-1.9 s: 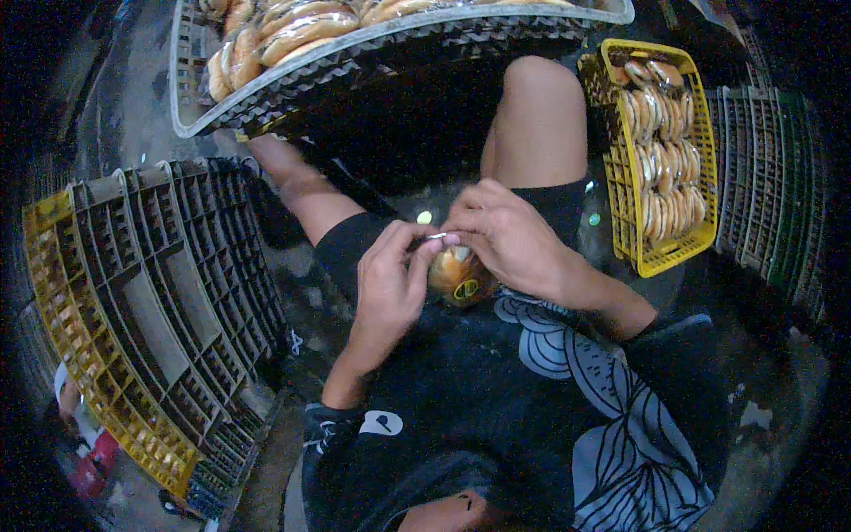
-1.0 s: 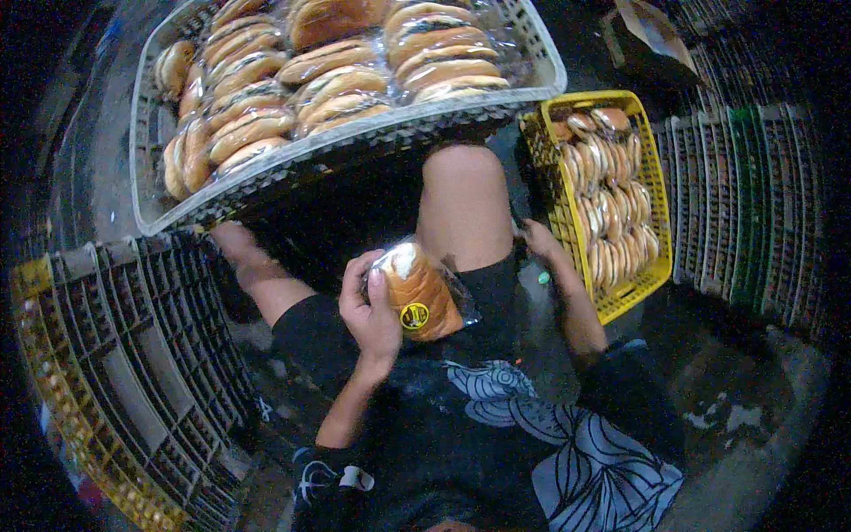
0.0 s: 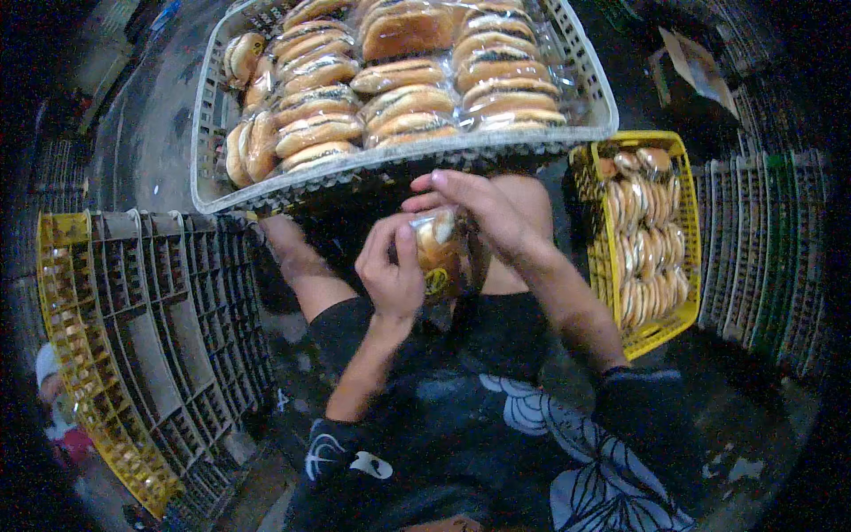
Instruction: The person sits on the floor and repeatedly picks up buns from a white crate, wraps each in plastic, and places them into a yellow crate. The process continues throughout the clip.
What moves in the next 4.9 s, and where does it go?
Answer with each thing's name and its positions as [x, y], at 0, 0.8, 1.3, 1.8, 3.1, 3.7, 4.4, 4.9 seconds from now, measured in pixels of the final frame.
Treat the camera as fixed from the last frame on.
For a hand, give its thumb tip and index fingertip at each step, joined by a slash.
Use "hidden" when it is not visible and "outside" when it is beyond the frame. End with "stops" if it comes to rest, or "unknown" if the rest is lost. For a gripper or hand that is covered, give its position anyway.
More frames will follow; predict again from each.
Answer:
plastic-wrapped bun with yellow sticker: [439, 255] [401, 46] stops
plastic-wrapped bun with yellow sticker: [406, 32] [400, 19] [437, 212] [439, 328] [434, 358] [502, 317] [472, 280] [428, 68]
left hand: [407, 219]/[414, 213] [444, 78]/[425, 45] [451, 252]/[418, 179] [420, 326]/[423, 255] [429, 333]/[432, 332] [476, 288]/[486, 287] [470, 287]/[463, 268] [376, 14]/[381, 23]
right hand: [426, 199]/[417, 201] [439, 19]/[442, 2] [489, 196]/[484, 179] [472, 274]/[461, 287] [444, 347]/[435, 333] [563, 265]/[571, 254] [477, 253]/[472, 238] [469, 145]/[469, 116]

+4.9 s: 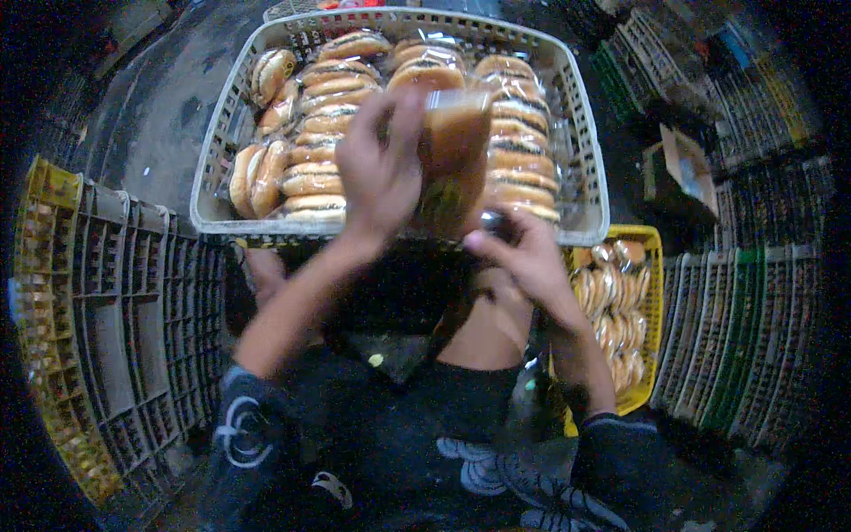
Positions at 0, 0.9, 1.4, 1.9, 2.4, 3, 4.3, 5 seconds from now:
plastic-wrapped bun with yellow sticker: [449, 160] [427, 110] [420, 95] stops
plastic-wrapped bun with yellow sticker: [427, 76] [439, 29] [444, 364] [412, 391] [421, 415] [396, 399] [449, 361] [449, 44]
left hand: [423, 101]/[421, 106] [454, 39]/[435, 23] [424, 376]/[414, 311] [420, 401]/[410, 352] [411, 389]/[396, 371] [397, 356]/[400, 359] [444, 371]/[436, 350] [437, 10]/[427, 9]
right hand: [470, 240]/[473, 209] [472, 71]/[491, 42] [500, 330]/[489, 339] [438, 360]/[439, 334] [422, 379]/[422, 371] [415, 389]/[413, 368] [465, 341]/[458, 322] [509, 140]/[513, 125]

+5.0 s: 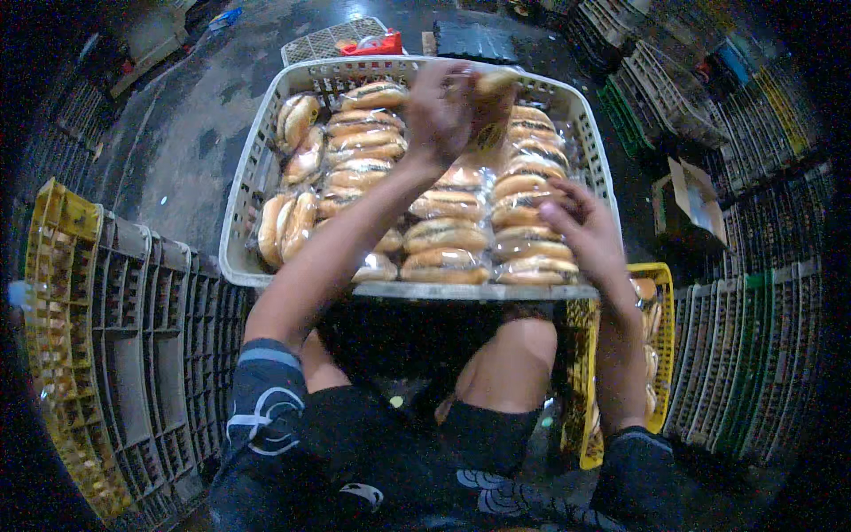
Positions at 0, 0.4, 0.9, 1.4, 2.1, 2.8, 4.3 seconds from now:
plastic-wrapped bun with yellow sticker: [487, 109] [452, 122] stops
plastic-wrapped bun with yellow sticker: [447, 108] [444, 101] [459, 86] [455, 385] [437, 442] [454, 468] [437, 425]
left hand: [476, 74]/[464, 69] [381, 104]/[380, 83] [447, 176]/[434, 138] [460, 421]/[437, 345] [435, 457]/[438, 398] [429, 442]/[416, 451] [414, 406]/[420, 403]
right hand: [541, 207]/[542, 189] [467, 94]/[473, 83] [489, 95]/[488, 79] [497, 397]/[490, 382] [462, 414]/[448, 410] [442, 442]/[447, 435] [557, 423]/[561, 420]

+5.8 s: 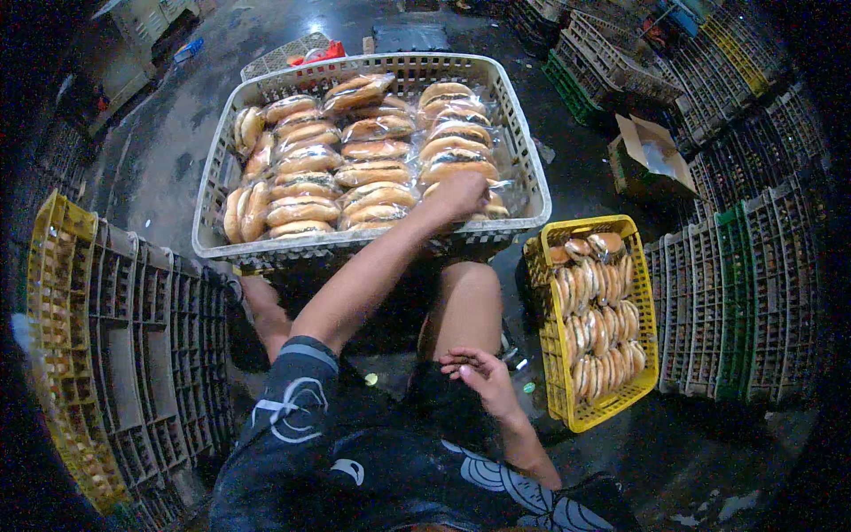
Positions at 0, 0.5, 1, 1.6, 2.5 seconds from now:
plastic-wrapped bun with yellow sticker: [472, 206] [408, 355] [400, 407] [403, 415] [402, 413]
left hand: [484, 204]/[480, 195] [379, 364]/[375, 299] [377, 400]/[384, 338] [387, 382]/[386, 382] [399, 408]/[400, 387]
right hand: [461, 367]/[451, 352] [445, 369]/[438, 342] [414, 363]/[408, 374] [386, 388]/[387, 377] [409, 417]/[412, 391]

